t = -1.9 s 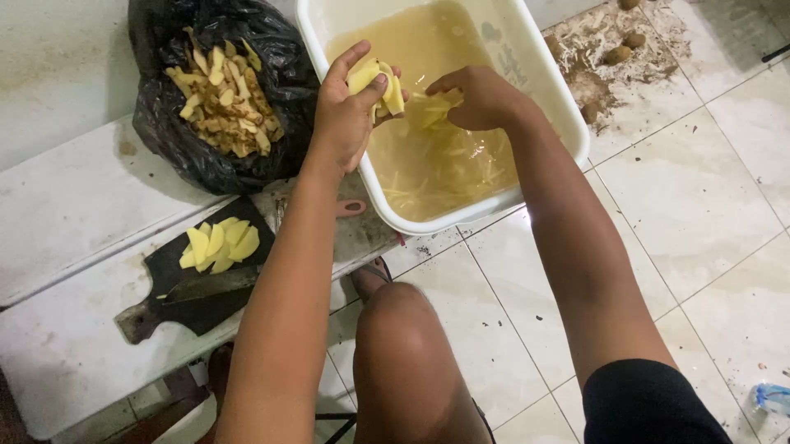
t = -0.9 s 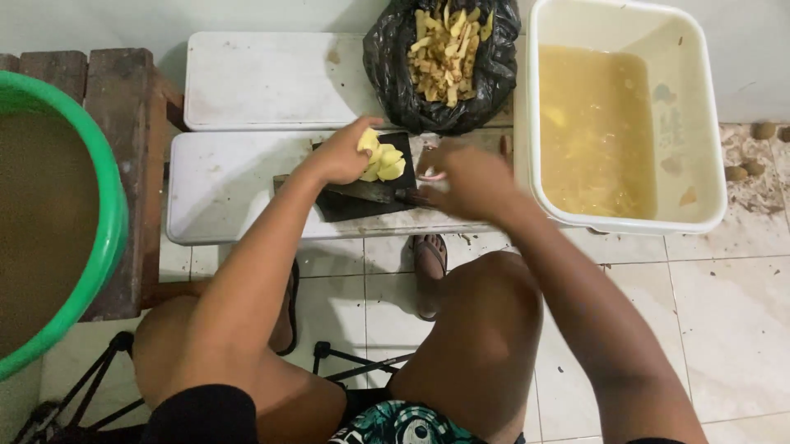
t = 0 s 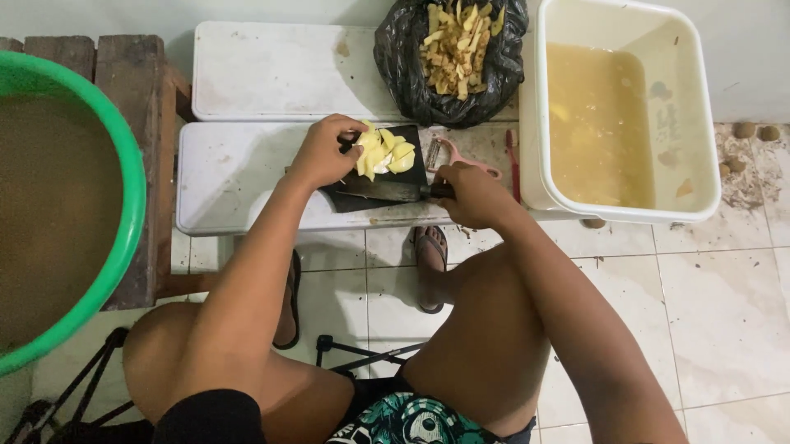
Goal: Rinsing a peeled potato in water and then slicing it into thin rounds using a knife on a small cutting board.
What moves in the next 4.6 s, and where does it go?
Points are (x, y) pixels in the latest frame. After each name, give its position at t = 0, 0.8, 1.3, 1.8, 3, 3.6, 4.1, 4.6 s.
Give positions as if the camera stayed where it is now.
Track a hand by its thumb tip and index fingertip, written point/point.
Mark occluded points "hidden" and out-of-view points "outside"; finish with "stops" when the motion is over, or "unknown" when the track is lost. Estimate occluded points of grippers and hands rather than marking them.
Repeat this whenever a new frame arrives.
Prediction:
kitchen knife with dark blade: (405, 191) (426, 181) (365, 202) (384, 158) (376, 171) (549, 105) (652, 113) (652, 123)
thin potato slice: hidden hidden (307, 187) (320, 184) (337, 185) (339, 180) (505, 122) (542, 106)
left hand: (359, 149)/(366, 131) (336, 144)/(334, 139) (305, 197)/(298, 195) (310, 187)/(311, 187) (327, 191)/(332, 187) (328, 185)/(332, 176) (495, 153)/(502, 116) (534, 117)/(531, 111)
right hand: (442, 203)/(439, 187) (467, 197)/(463, 178) (388, 222)/(395, 211) (396, 199)/(405, 190) (393, 203)/(403, 195) (531, 140)/(538, 152) (622, 136)/(623, 151) (626, 150)/(624, 169)

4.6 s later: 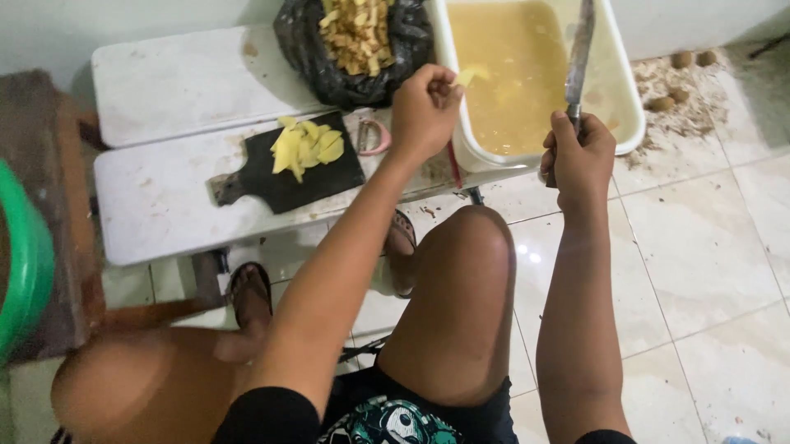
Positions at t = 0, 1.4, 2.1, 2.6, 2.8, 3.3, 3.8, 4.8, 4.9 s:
kitchen knife with dark blade: (576, 80) (324, 161) (312, 181) (301, 221) (303, 217) (295, 229) stops
left hand: (460, 89)/(456, 83) (271, 209)/(273, 197) (270, 206)/(270, 197) (274, 200)/(274, 205) stops
right hand: (558, 113)/(559, 134) (349, 161)/(342, 146) (341, 205)/(336, 184) (325, 259)/(318, 235) (329, 251)/(319, 228) (312, 267)/(306, 241) (310, 277)/(300, 244) stops

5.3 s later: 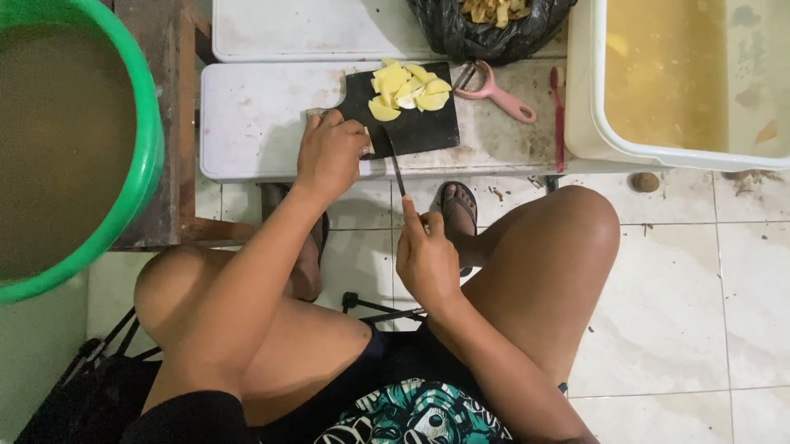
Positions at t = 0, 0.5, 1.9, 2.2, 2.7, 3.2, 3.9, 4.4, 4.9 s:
kitchen knife with dark blade: (400, 180) (382, 183) (379, 181) (378, 180) (388, 177) (378, 181) (383, 185) stops
left hand: (365, 149)/(362, 151) (360, 147)/(359, 151) (359, 148)/(360, 151) (358, 147)/(360, 150) (360, 150)/(358, 152) (360, 150)/(358, 150) (349, 143)/(348, 147) (354, 146)/(354, 144) (357, 144)/(356, 143)
right hand: (408, 233)/(407, 202) (394, 233)/(389, 200) (389, 235)/(386, 201) (386, 231)/(385, 196) (397, 230)/(395, 199) (387, 232)/(384, 198) (394, 233)/(389, 202) (391, 233)/(386, 202) (396, 237)/(391, 203)

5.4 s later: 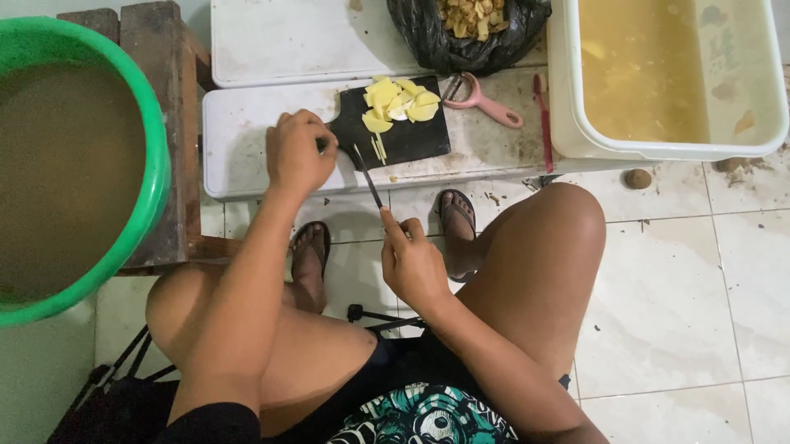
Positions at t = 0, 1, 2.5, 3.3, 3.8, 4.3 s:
kitchen knife with dark blade: (375, 197) (429, 179) (388, 183) (385, 182) (406, 179) (385, 183)
thin potato slice: hidden (375, 129) (369, 150) stops
left hand: (330, 144)/(332, 145) (372, 137)/(372, 126) (366, 161)/(365, 162) stops
right hand: (393, 242)/(384, 213) (437, 224)/(434, 194) (400, 227)/(393, 198) (397, 226)/(389, 196) (418, 229)/(412, 199) (398, 230)/(390, 201)

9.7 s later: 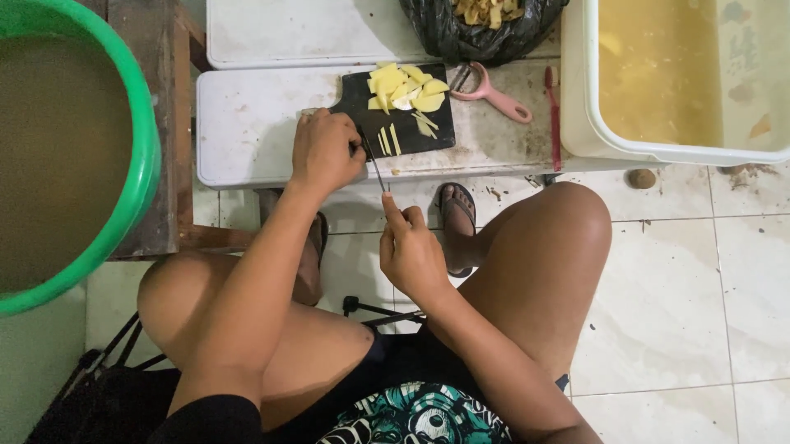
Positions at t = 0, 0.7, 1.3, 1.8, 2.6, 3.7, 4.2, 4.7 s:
kitchen knife with dark blade: (380, 181) (382, 186) (419, 171) (429, 165) (400, 171) (381, 171) stops
left hand: (359, 148)/(358, 145) (344, 136)/(347, 136) (344, 129)/(342, 116) (384, 97)/(382, 73) (358, 132)/(359, 123) (361, 143)/(357, 141) stops
right hand: (394, 230)/(386, 198) (399, 237)/(391, 206) (433, 222)/(426, 192) (436, 214)/(436, 182) (412, 221)/(408, 189) (393, 221)/(387, 189) (392, 220)/(385, 187) (398, 226)/(392, 195)

